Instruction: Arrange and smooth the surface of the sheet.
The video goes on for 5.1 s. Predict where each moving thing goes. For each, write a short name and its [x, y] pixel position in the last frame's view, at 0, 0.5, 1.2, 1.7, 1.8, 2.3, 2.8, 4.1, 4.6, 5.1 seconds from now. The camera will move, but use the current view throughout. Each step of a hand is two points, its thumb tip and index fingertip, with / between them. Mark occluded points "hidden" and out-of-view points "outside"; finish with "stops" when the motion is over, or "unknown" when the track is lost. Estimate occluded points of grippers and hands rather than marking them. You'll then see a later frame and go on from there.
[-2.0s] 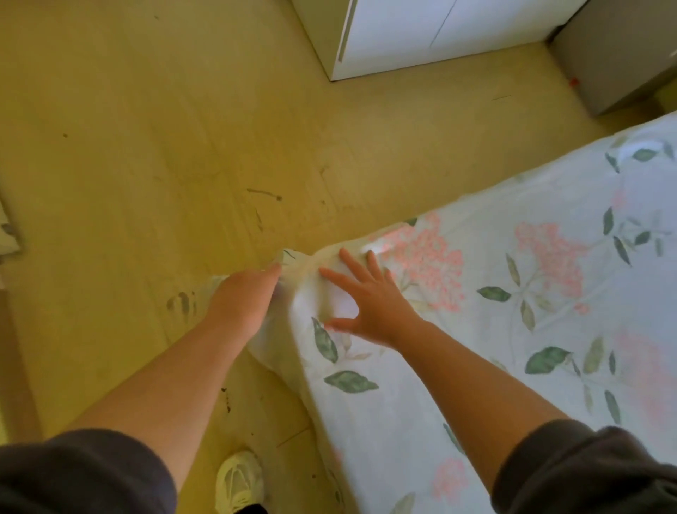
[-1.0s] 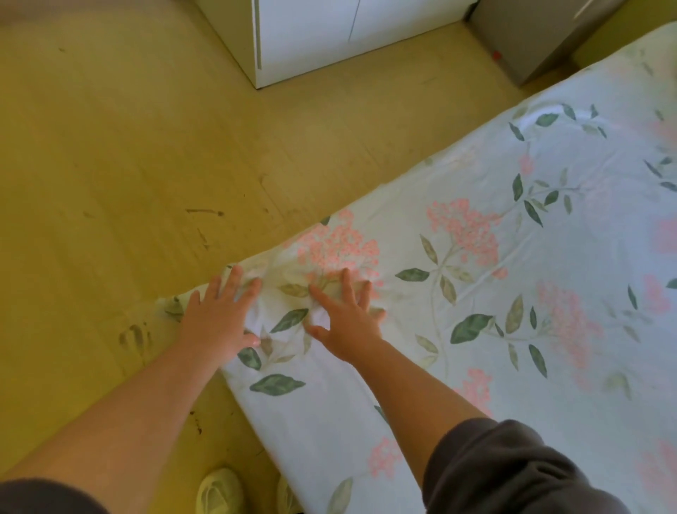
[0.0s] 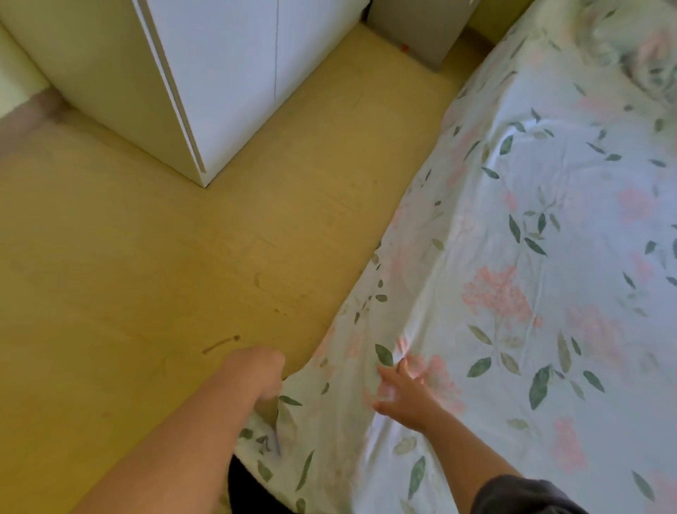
floral bed sheet: [550, 276] [584, 300] [584, 300] [618, 147] [613, 155] [628, 195] [646, 110] outside [669, 210] [663, 195]
left hand: [277, 375]/[273, 376] [383, 142]/[394, 128] [468, 81]/[472, 83] [519, 109]/[540, 98] [519, 121]/[546, 108] [516, 153]/[534, 166] [552, 63]/[569, 60] [581, 185]/[620, 183] [543, 202]/[559, 227] [529, 190]/[572, 185]
right hand: [371, 407]/[378, 367] [451, 189]/[463, 170] [523, 139]/[537, 130] [522, 133]/[545, 124] [520, 137]/[547, 130] [530, 203]/[559, 216] [575, 97]/[599, 94] [599, 195]/[630, 208] [586, 268]/[606, 292] [557, 214]/[580, 223]

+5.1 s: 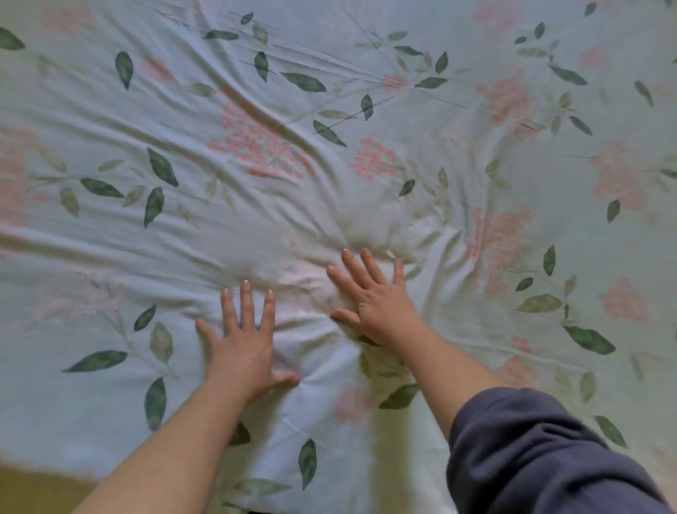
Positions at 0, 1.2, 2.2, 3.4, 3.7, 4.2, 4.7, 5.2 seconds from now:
floral bed sheet: [349, 212] [593, 335] outside outside outside [640, 63] outside outside
left hand: [305, 369]/[266, 287] [551, 472]/[561, 382] outside outside outside outside/[654, 116] outside/[669, 28] outside
right hand: [333, 308]/[332, 264] [608, 419]/[611, 363] outside outside outside outside outside outside

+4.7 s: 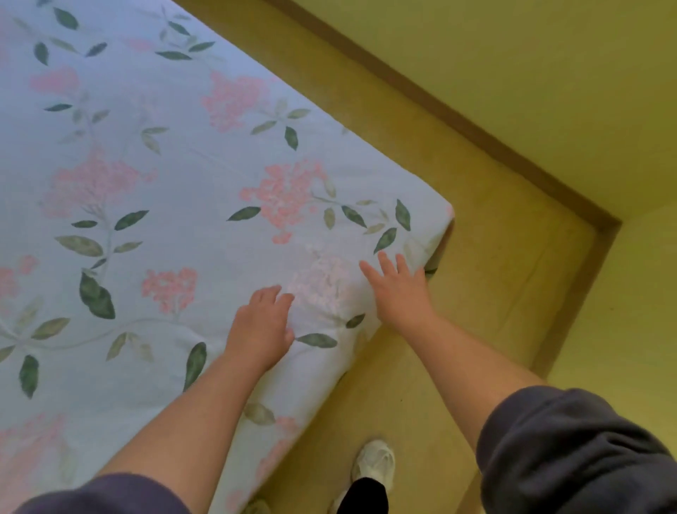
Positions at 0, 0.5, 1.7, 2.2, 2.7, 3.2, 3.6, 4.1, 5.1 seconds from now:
floral bed sheet: [159, 233] [207, 153] [88, 337] [88, 337] [88, 337] [88, 337] outside outside outside
left hand: [291, 323]/[290, 288] [361, 223]/[342, 197] outside outside outside outside outside outside outside
right hand: [389, 292]/[365, 254] [416, 178]/[391, 158] outside outside outside outside outside outside outside

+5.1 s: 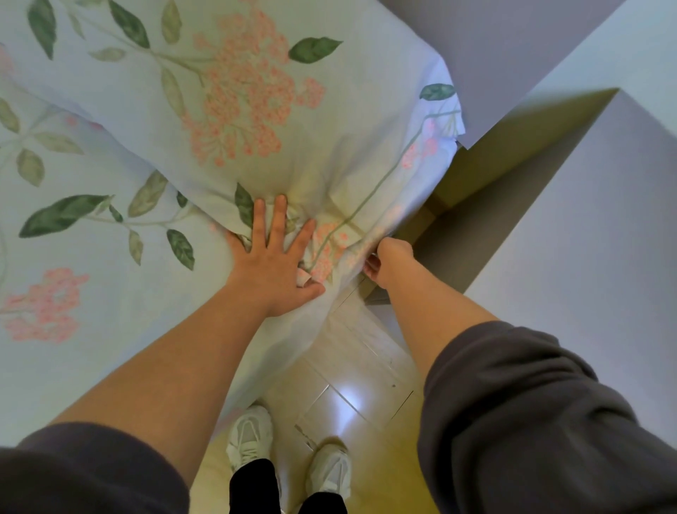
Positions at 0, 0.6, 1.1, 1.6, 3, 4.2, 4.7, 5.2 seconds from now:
floral bed sheet: [95, 276] [103, 277] outside outside outside hidden hidden hidden
left hand: [327, 281]/[310, 214] [324, 283]/[310, 217] [139, 405]/[94, 330] [23, 471]/outside outside unknown
right hand: [376, 253]/[372, 249] [378, 251]/[384, 251] [202, 339]/[206, 269] [81, 437]/[26, 349] [37, 410]/[10, 345] outside outside outside

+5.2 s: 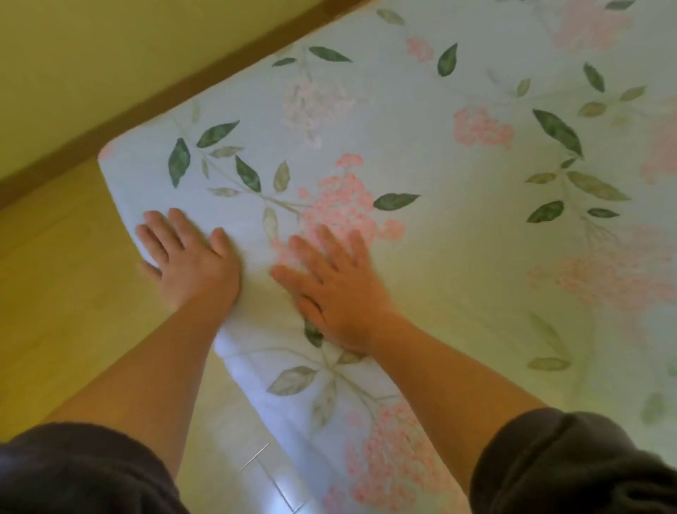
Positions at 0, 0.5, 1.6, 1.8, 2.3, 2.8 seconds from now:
floral bed sheet: [455, 212] [477, 224] outside outside outside outside
left hand: [214, 232]/[172, 212] [434, 259]/[419, 213] outside outside outside outside
right hand: [298, 294]/[279, 266] [502, 293]/[501, 250] outside outside unknown

